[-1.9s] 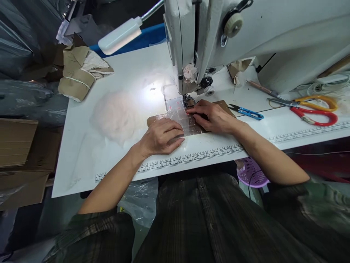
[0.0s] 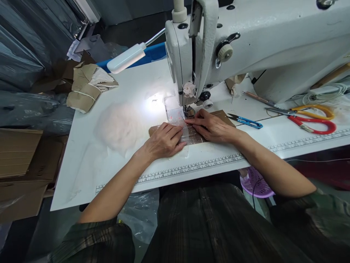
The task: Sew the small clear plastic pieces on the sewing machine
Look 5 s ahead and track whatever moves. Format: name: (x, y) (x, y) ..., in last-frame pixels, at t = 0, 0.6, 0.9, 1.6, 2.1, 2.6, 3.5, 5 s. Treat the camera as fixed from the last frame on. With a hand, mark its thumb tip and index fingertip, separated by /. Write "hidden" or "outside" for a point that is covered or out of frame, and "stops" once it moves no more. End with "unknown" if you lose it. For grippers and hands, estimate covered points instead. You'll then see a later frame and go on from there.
small translucent sheer piece: (178, 122) (178, 123) (178, 121) (180, 129) (180, 129) (180, 128) (181, 127) (184, 125)
left hand: (185, 144)/(185, 134) (185, 143)/(184, 135) (184, 137)/(181, 131) (184, 125)/(183, 117) (183, 124)/(183, 113) (182, 126)/(183, 112) (183, 127)/(185, 114) (184, 131)/(185, 125)
right hand: (194, 128)/(183, 124) (196, 137)/(185, 134) (194, 138)/(185, 134) (195, 134)/(186, 127) stops

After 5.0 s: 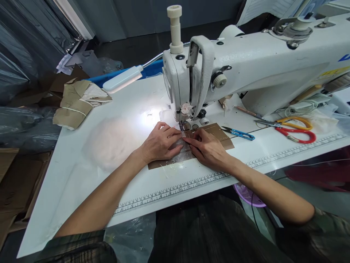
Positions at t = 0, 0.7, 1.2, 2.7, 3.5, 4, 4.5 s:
small translucent sheer piece: (181, 140) (181, 140) (179, 135) (176, 135) (177, 134) (174, 133) (173, 130)
left hand: (181, 146)/(182, 140) (182, 146)/(181, 137) (184, 142)/(181, 133) (185, 161)/(186, 155) (185, 160)/(186, 157) (183, 160)/(185, 153) (184, 157)/(185, 146)
right hand: (192, 147)/(183, 140) (191, 145)/(184, 136) (195, 143)/(187, 132) (193, 142)/(182, 142) (195, 142)/(185, 142) (192, 140)/(184, 139) (191, 139)/(183, 136)

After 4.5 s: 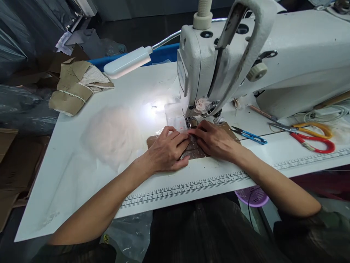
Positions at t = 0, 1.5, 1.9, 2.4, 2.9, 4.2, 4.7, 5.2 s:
small translucent sheer piece: (179, 126) (175, 116) (174, 114) (174, 109) (174, 119) (197, 149) (180, 156) (183, 151)
left hand: (189, 156)/(190, 144) (186, 147)/(188, 129) (187, 147)/(187, 127) (186, 137)/(185, 117) (187, 132)/(177, 124) (193, 152)/(183, 153) (183, 153)/(177, 144) (188, 146)/(179, 144)
right hand: (197, 137)/(189, 133) (202, 136)/(195, 132) (204, 120)/(201, 126) (219, 145)/(211, 137) (223, 145)/(213, 136) (215, 162)/(204, 155) (185, 162)/(177, 155) (181, 141)/(182, 135)

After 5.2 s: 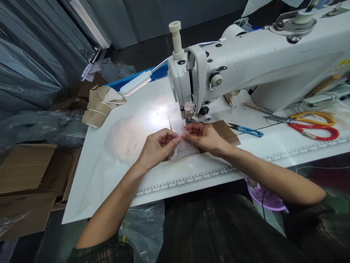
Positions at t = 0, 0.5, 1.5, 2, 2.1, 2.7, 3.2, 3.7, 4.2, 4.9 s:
small translucent sheer piece: (182, 145) (179, 143) (180, 141) (181, 143) (182, 145) (179, 142) (177, 140) (182, 136) (182, 140) (181, 139)
left hand: (184, 140)/(178, 141) (182, 137)/(173, 141) (176, 128)/(174, 124) (180, 135)/(174, 127) (178, 137)/(173, 128) (180, 138)/(174, 126) (180, 122)/(179, 122) (181, 155)/(183, 151) (185, 161)/(188, 160) (187, 161)/(185, 159)
right hand: (179, 137)/(181, 133) (181, 143)/(179, 130) (183, 130)/(180, 133) (182, 151)/(177, 136) (184, 135)/(183, 132) (177, 154)/(184, 154) (189, 145)/(182, 140) (196, 141)/(183, 134) (202, 131)/(192, 130) (199, 138)/(188, 133)

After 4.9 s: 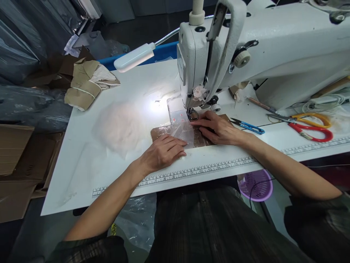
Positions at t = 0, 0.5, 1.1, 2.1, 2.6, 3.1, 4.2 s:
left hand: (186, 154)/(184, 152) (184, 153)/(185, 153) (183, 153)/(187, 153) (185, 156)/(185, 157) (187, 162)/(188, 153) (187, 132)/(186, 125) (186, 127)/(187, 116)
right hand: (201, 130)/(189, 125) (199, 133)/(187, 130) (204, 132)/(190, 127) (202, 136)/(190, 133) (200, 142)/(189, 139) (200, 142)/(188, 137) (197, 134)/(188, 128)

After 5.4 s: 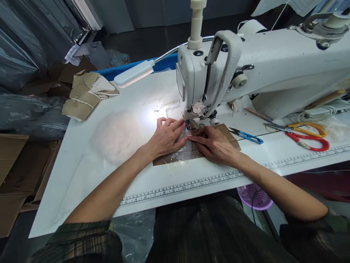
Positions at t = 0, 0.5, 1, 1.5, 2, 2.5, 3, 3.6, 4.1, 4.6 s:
small translucent sheer piece: (183, 141) (187, 140) (187, 140) (188, 139) (186, 133) (183, 129) (181, 126) (181, 127) (181, 128) (181, 130)
left hand: (187, 138)/(187, 128) (187, 139)/(188, 137) (186, 139)/(188, 135) (188, 144)/(189, 138) (189, 139)/(188, 133) (188, 150)/(190, 147) (184, 145)/(186, 147) (187, 147)/(189, 148) (187, 148)/(188, 150) (186, 156)/(188, 152)
right hand: (197, 145)/(188, 140) (197, 144)/(188, 140) (197, 144)/(188, 136) (198, 145)/(190, 136) (203, 139)/(196, 130) (204, 140)/(196, 135) (202, 132)/(198, 134) (200, 137)/(189, 133) (200, 137)/(189, 133) (200, 141)/(188, 139)

